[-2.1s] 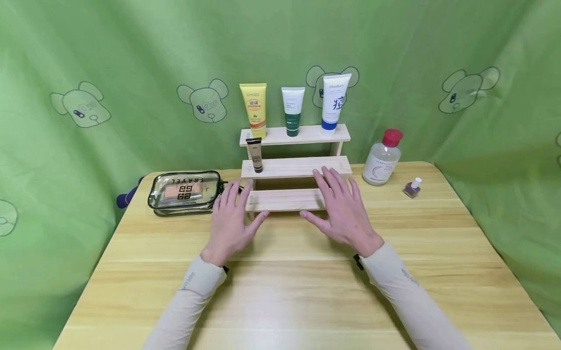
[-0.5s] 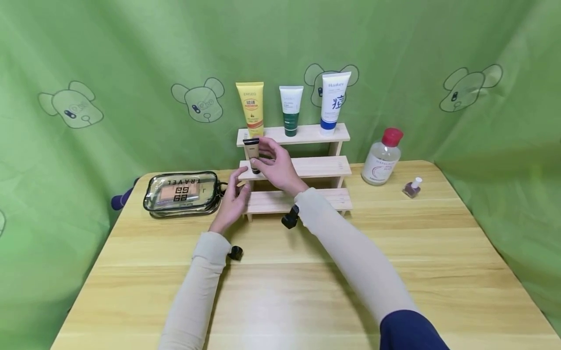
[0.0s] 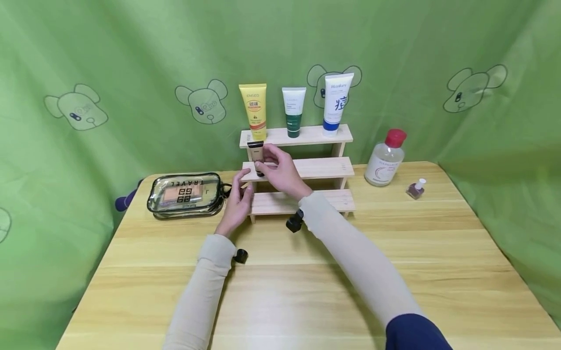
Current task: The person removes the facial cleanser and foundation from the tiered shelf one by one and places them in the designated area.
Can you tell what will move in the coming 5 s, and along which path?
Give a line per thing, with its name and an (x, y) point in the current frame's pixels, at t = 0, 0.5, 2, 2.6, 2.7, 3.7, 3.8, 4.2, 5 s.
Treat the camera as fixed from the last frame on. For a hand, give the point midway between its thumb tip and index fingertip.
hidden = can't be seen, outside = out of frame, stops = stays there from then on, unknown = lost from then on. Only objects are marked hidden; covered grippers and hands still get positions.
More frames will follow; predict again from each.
small beige foundation tube with black cap: (257, 157) (281, 159) (364, 191) (363, 203) stops
right hand: (270, 156) (292, 159) (374, 186) (378, 194) (377, 195) (372, 204) (372, 203) (376, 196) (377, 124)

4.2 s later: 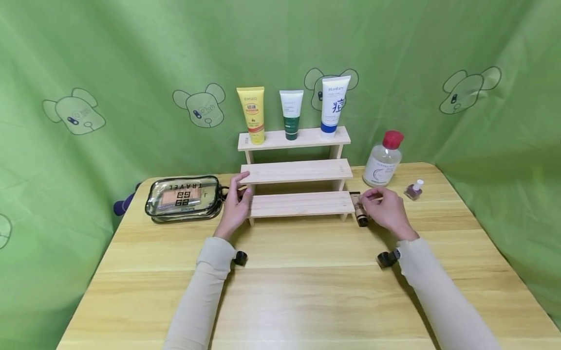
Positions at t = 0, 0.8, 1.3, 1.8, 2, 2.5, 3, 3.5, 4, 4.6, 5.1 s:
white and blue facial cleanser tube: (333, 105) (333, 105) (333, 105) (332, 105) (332, 106) (332, 106) (330, 118) (335, 143) (341, 179) (345, 221) (345, 243)
right hand: (374, 197) (374, 126) (354, 105) (347, 106) (347, 107) (343, 107) (343, 117) (348, 144) (355, 176) (358, 216) (359, 235)

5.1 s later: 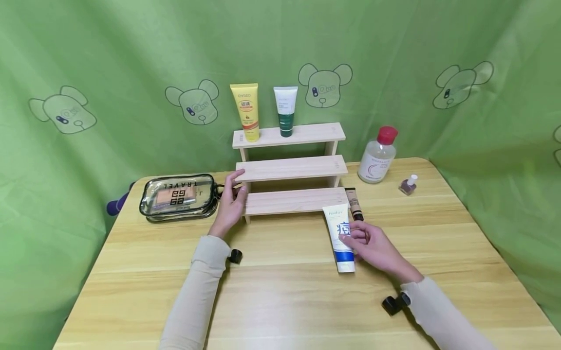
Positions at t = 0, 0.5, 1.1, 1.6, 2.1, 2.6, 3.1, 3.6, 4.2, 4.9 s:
right hand: (354, 231) (358, 236) (364, 236) (373, 205) (362, 177) (344, 149) (329, 121) (314, 115) (303, 112) (303, 115)

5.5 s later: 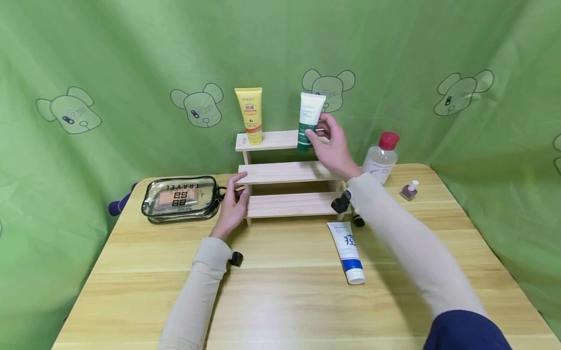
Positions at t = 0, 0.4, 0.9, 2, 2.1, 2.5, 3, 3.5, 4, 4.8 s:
white and green facial cleanser tube: (309, 122) (318, 141) (327, 164) (357, 218) (360, 223) (371, 243) (371, 254) (373, 255) (370, 250) (369, 250)
right hand: (322, 126) (333, 144) (341, 166) (372, 217) (375, 222) (383, 240) (384, 249) (383, 247) (381, 244) (378, 224)

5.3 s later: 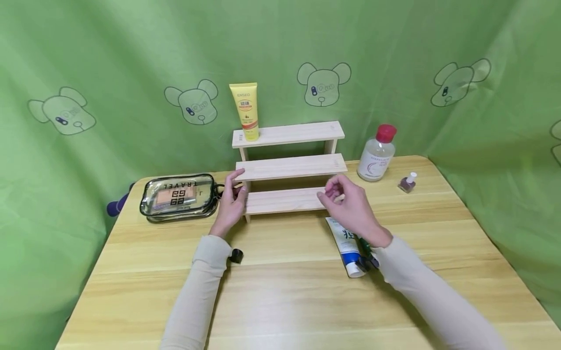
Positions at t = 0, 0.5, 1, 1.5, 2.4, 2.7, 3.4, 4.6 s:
yellow facial cleanser tube: (247, 110) (247, 110) (247, 110) (247, 110) (249, 111) (254, 111) (288, 132) (360, 170)
right hand: (335, 192) (294, 154) (274, 116) (263, 112) (261, 111) (265, 111) (300, 132) (368, 168)

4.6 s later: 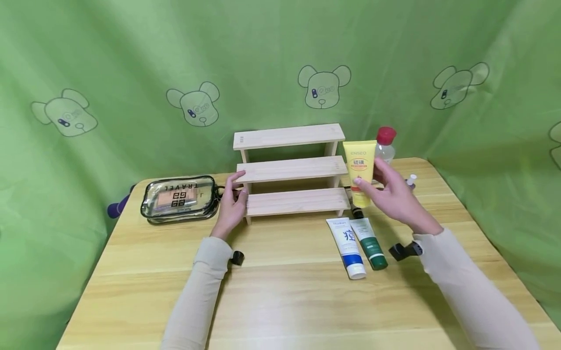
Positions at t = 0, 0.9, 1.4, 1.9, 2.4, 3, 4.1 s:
yellow facial cleanser tube: (360, 172) (387, 212) (392, 230) (394, 235) (394, 240) stops
right hand: (368, 170) (396, 203) (401, 220) (406, 222) (407, 229) (404, 229) (407, 211)

